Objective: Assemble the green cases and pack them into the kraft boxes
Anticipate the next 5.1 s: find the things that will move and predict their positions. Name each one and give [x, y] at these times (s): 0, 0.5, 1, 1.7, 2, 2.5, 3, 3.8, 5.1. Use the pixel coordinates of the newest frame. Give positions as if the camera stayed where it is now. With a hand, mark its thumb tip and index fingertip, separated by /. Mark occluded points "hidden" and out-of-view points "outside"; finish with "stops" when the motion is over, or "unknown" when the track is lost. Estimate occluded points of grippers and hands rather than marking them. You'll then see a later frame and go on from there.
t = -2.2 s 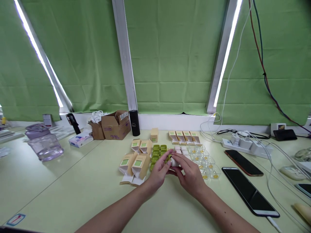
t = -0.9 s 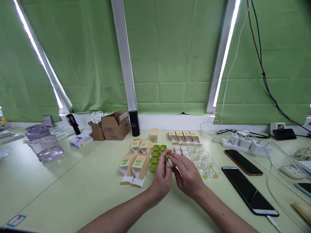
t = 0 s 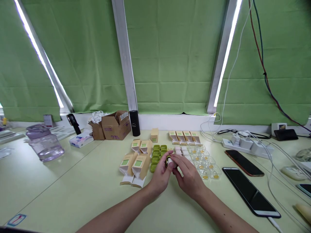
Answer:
green case lid with white insert: [170, 161] [170, 160] [170, 160] [174, 155] [174, 154] [174, 157] [168, 152] [165, 152] [163, 150]
clear plastic case base: [206, 175] [206, 175] [206, 175] [206, 175] hidden hidden hidden [202, 175] [178, 154]
left hand: [173, 162]/[174, 151] [173, 161]/[174, 151] [173, 161]/[173, 151] [170, 160]/[168, 148] [168, 162]/[171, 152] [169, 163]/[174, 152] [170, 158]/[166, 149] [163, 151]/[165, 153] [161, 149]/[163, 153]
right hand: [175, 166]/[170, 157] [175, 166]/[170, 157] [176, 165]/[170, 156] [177, 160]/[177, 151] [179, 155]/[178, 151] [181, 155]/[177, 160] [186, 150]/[181, 155] [206, 171]/[201, 169] [182, 152]/[180, 149]

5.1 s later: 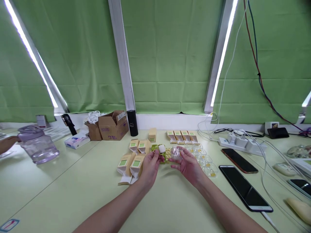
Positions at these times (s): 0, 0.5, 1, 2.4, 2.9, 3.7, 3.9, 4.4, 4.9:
green case lid with white insert: [161, 150] [162, 150] [162, 151] [167, 156] [167, 156] [168, 157] [168, 157] [171, 155] [172, 155]
clear plastic case base: [176, 153] [175, 157] [173, 158] [172, 160] [172, 160] [170, 162] [170, 161] [172, 159] [172, 159]
left hand: [159, 149]/[161, 153] [160, 150]/[162, 153] [161, 150]/[162, 152] [167, 155]/[167, 152] [170, 159]/[166, 153] [171, 160]/[168, 152] [170, 158]/[167, 151] [173, 163]/[169, 151] [172, 161]/[168, 151]
right hand: [180, 151]/[178, 148] [176, 157]/[177, 149] [169, 162]/[169, 149] [171, 161]/[172, 152] [170, 162]/[172, 154] [168, 164]/[171, 154] [169, 163]/[172, 153] [172, 159]/[174, 151] [173, 159]/[174, 151]

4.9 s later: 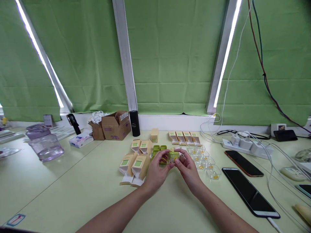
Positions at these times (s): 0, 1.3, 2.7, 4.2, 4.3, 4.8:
green case lid with white insert: [173, 155] [174, 156] [173, 171] stops
clear plastic case base: [174, 159] [177, 159] [174, 177] stops
left hand: [174, 162]/[170, 152] [163, 156]/[164, 160] [176, 181]/[178, 169] [172, 151]/[177, 149] [172, 151]/[177, 148] [167, 142]/[174, 136]
right hand: [175, 159]/[175, 152] [176, 160]/[180, 149] [184, 154]/[186, 149] [181, 155]/[182, 156] stops

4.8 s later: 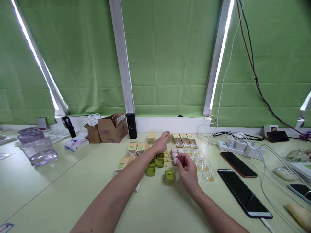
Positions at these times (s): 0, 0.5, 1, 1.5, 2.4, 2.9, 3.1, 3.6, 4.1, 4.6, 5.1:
small kraft box with green label: [168, 137] [164, 128] [176, 145] [179, 148] [165, 167] [166, 168] [166, 166] [157, 146] [162, 153] [166, 155] [166, 155]
left hand: [164, 145]/[171, 139] [162, 146]/[168, 137] [160, 167]/[172, 160] [162, 157]/[167, 151] [163, 164]/[162, 156] [163, 167]/[161, 158] [164, 168]/[162, 154] [158, 156]/[157, 147] [158, 155]/[156, 146] [159, 157]/[156, 146] [163, 163]/[164, 151]
right hand: [176, 159]/[176, 159] [177, 157]/[177, 157] [182, 150]/[181, 148] [181, 152]/[181, 148] [173, 170]/[167, 158] [176, 170]/[169, 162] [174, 170]/[173, 158] [174, 166]/[174, 155] [174, 166]/[167, 155] [176, 161]/[169, 154] [175, 161]/[170, 153]

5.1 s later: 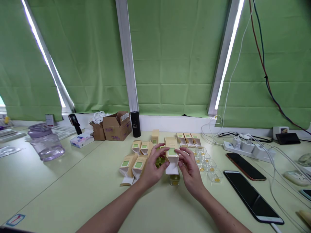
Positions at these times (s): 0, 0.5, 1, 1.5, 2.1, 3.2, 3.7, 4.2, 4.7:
left hand: [168, 161]/[169, 150] [168, 158]/[168, 148] [168, 158]/[168, 150] [170, 160]/[169, 151] [175, 174]/[172, 148] [168, 160]/[167, 150] [168, 159]/[167, 152] [168, 158]/[167, 152] [171, 163]/[168, 151]
right hand: [180, 160]/[175, 151] [179, 161]/[174, 152] [178, 161]/[174, 153] [177, 161]/[175, 153] [180, 159]/[179, 152] [179, 164]/[174, 154] [176, 166]/[174, 156] [175, 165]/[173, 156] [176, 163]/[174, 155]

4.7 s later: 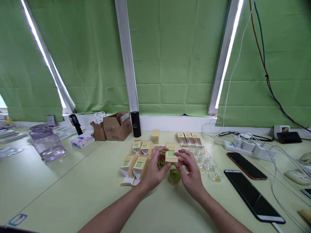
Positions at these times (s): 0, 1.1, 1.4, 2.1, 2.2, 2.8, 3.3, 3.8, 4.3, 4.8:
green case lid with white insert: [175, 174] [175, 174] [175, 174] [175, 174] [175, 174] [175, 174] [180, 170] stops
clear plastic case base: [175, 181] [175, 181] [175, 181] [175, 181] [175, 181] [175, 181] [180, 177] stops
small kraft box with green label: [172, 153] [172, 153] [171, 153] [174, 145] [174, 145] [165, 152] [169, 160] [170, 174] [171, 174] [171, 171]
left hand: [172, 162]/[168, 151] [172, 160]/[168, 152] [171, 160]/[168, 153] [169, 159]/[169, 149] [168, 159]/[168, 148] [167, 156]/[161, 147] [168, 165]/[168, 151] [166, 182]/[172, 163] [168, 173]/[172, 173] [165, 163]/[171, 160]
right hand: [177, 162]/[175, 155] [178, 161]/[174, 156] [177, 161]/[174, 157] [176, 162]/[172, 156] [176, 164]/[171, 157] [178, 167]/[173, 164] [180, 175]/[179, 169] [182, 174]/[181, 171] [181, 174]/[181, 170] [184, 176]/[181, 171]

